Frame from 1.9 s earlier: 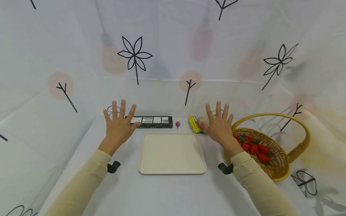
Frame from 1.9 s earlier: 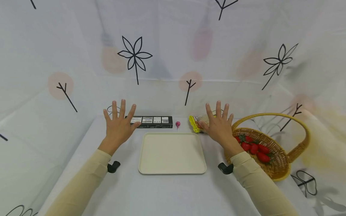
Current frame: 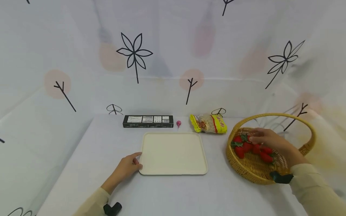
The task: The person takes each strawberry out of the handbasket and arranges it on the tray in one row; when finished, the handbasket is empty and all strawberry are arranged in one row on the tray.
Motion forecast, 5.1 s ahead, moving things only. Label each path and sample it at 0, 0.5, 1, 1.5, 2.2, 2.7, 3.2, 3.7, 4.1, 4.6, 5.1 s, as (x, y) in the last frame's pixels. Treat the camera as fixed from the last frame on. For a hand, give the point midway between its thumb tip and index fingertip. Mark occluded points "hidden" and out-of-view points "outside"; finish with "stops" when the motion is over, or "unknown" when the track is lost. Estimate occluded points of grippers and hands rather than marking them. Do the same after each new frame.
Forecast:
red strawberry with green leaves: (240, 152) (240, 152) (240, 152) (239, 154) (243, 148) (251, 142) (246, 142) (227, 136) (203, 129) (177, 128) (164, 131)
right hand: (254, 135) (248, 143) (243, 148) (241, 152) (245, 146) (254, 138) (251, 139) (230, 130) (207, 125) (180, 124) (167, 127)

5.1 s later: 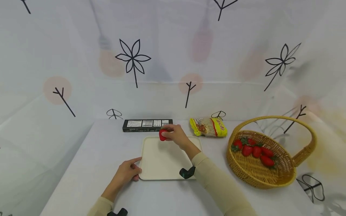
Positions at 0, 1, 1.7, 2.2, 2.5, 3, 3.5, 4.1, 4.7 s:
red strawberry with green leaves: (163, 135) (149, 145) (147, 146) stops
right hand: (166, 131) (152, 142) (150, 143) (151, 142) (153, 142) (153, 144) (153, 144) (162, 144) (206, 150)

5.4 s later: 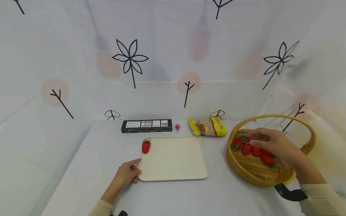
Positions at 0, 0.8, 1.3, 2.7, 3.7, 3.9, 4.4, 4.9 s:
red strawberry with green leaves: (250, 140) (250, 140) (250, 140) (248, 142) (248, 144) (249, 143) (254, 138) (255, 133)
right hand: (254, 140) (260, 125) (256, 131) (252, 141) (252, 143) (252, 143) (259, 134) (260, 130)

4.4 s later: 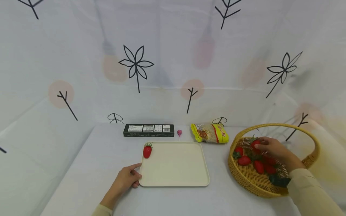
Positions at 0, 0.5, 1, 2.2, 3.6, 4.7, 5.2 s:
red strawberry with green leaves: (256, 146) (257, 142) (261, 147) (249, 137) (197, 127) (165, 144) (158, 148)
right hand: (261, 143) (263, 139) (270, 144) (256, 136) (203, 121) (170, 141) (163, 146)

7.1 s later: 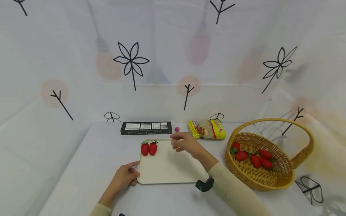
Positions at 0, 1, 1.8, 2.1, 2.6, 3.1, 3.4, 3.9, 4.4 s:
right hand: (175, 141) (253, 137) (271, 132) (262, 130) (249, 135) (243, 143) (242, 146) (240, 150) (242, 152)

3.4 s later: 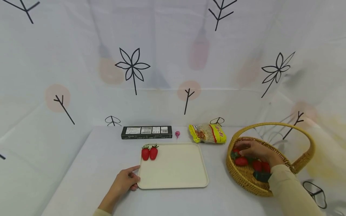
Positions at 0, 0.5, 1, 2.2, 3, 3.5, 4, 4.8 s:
red strawberry with green leaves: (236, 152) (237, 154) (239, 154) (253, 148) (260, 152) (254, 144) (240, 133) (212, 128)
right hand: (243, 151) (241, 154) (243, 156) (259, 148) (263, 150) (259, 142) (245, 129) (216, 124)

